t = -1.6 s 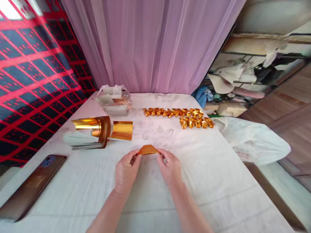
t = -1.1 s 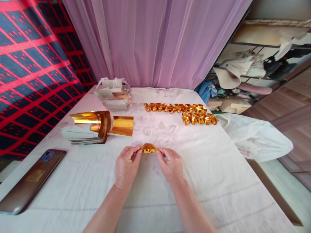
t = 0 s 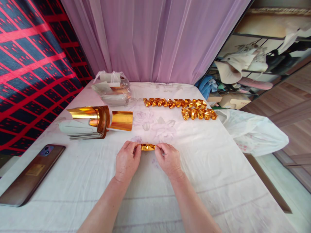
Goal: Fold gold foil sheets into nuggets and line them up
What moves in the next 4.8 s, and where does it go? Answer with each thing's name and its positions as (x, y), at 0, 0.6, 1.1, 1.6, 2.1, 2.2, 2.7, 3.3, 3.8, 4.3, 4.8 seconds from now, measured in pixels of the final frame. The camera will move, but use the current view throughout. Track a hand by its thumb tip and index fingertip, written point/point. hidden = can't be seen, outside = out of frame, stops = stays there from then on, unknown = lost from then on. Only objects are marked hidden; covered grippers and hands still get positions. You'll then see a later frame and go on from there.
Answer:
right hand: (158, 147)/(155, 150) (158, 147)/(156, 151) (159, 146)/(156, 151) (158, 147)/(156, 154) (158, 148)/(159, 156) (158, 149)/(160, 157) (156, 150)/(157, 157) (158, 148)/(159, 155) (157, 148)/(159, 157) (157, 147)/(160, 157) (156, 146)/(162, 158)

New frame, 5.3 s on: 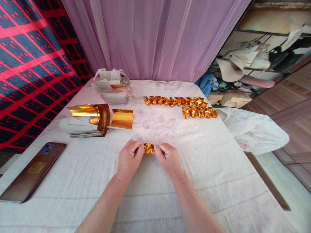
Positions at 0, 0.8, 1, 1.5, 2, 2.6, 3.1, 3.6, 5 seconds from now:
left hand: (141, 145)/(139, 153) (141, 146)/(140, 153) (141, 146)/(141, 153) (141, 145)/(141, 151) (142, 145)/(142, 153) (141, 146)/(141, 154) (142, 146)/(141, 153) (142, 145)/(141, 153) (143, 148)/(142, 148)
right hand: (157, 145)/(164, 156) (158, 145)/(163, 155) (157, 145)/(162, 155) (158, 143)/(163, 155) (159, 143)/(163, 154) (157, 145)/(162, 155) (156, 145)/(161, 156) (158, 145)/(160, 155) (163, 147)/(162, 147)

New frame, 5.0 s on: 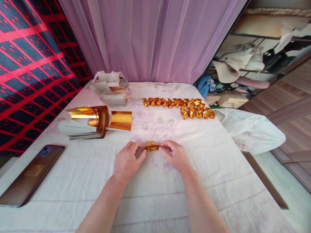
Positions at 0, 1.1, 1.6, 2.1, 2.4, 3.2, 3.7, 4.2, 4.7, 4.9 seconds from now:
gold foil nugget: (151, 147) (174, 113) stops
gold foil sheet with white back: (121, 120) (121, 120) (121, 120) (121, 120) (121, 120) (121, 120) (131, 128) (147, 151) (147, 149) (148, 148)
left hand: (142, 150)/(141, 149) (133, 140)/(135, 141) (134, 141)/(136, 141) (134, 141)/(136, 141) (133, 140)/(135, 141) (106, 136)/(116, 142) (106, 137)/(111, 135) (109, 137)/(118, 135) (144, 149)/(146, 141) (144, 148)/(146, 141)
right hand: (161, 148)/(160, 148) (179, 118)/(178, 122) (177, 117)/(177, 121) (177, 117)/(177, 121) (175, 117)/(177, 121) (129, 133)/(126, 130) (141, 133)/(138, 130) (157, 138)/(156, 128) (156, 135)/(156, 125) (158, 138)/(157, 129)

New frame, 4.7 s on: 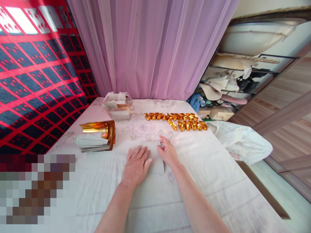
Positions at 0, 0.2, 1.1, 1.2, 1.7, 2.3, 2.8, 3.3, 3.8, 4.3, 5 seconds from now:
gold foil sheet with white back: (152, 161) (152, 159) (152, 168) stops
left hand: (150, 159)/(151, 152) (149, 159)/(150, 152) (150, 173)/(150, 162) (150, 176)/(150, 165) (152, 189)/(148, 178) (152, 183)/(148, 179) stops
right hand: (159, 146)/(158, 137) (161, 149)/(159, 141) (160, 185)/(156, 171) (160, 187)/(156, 173) (161, 180)/(156, 173) (172, 154)/(170, 153) (175, 130)/(176, 133) (179, 131)/(178, 133) (177, 131)/(177, 135) stops

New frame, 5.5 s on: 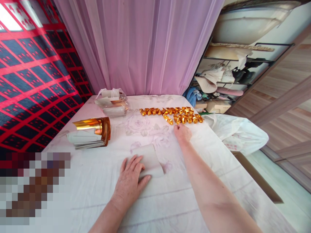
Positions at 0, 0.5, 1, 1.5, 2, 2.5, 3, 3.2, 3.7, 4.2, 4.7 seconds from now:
right hand: (176, 126)/(176, 128) (176, 125)/(177, 126) (176, 124)/(177, 126) (172, 124)/(174, 127) (173, 124)/(174, 127) (170, 123)/(172, 127) (169, 131)/(172, 139) (168, 139)/(170, 146) (161, 175)/(157, 167) (160, 172)/(154, 168) (161, 171)/(156, 171)

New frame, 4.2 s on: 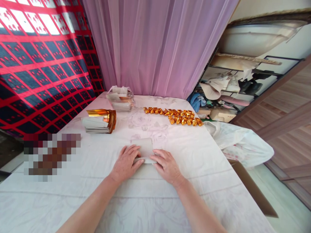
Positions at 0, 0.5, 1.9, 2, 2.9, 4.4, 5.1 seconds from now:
left hand: (142, 160)/(139, 159) (139, 162)/(140, 161) (149, 175)/(149, 157) (149, 174)/(149, 157) (149, 172)/(150, 163) stops
right hand: (154, 162)/(149, 158) (154, 160)/(151, 160) (157, 148)/(154, 147) (156, 148)/(152, 148) (154, 152)/(151, 149) stops

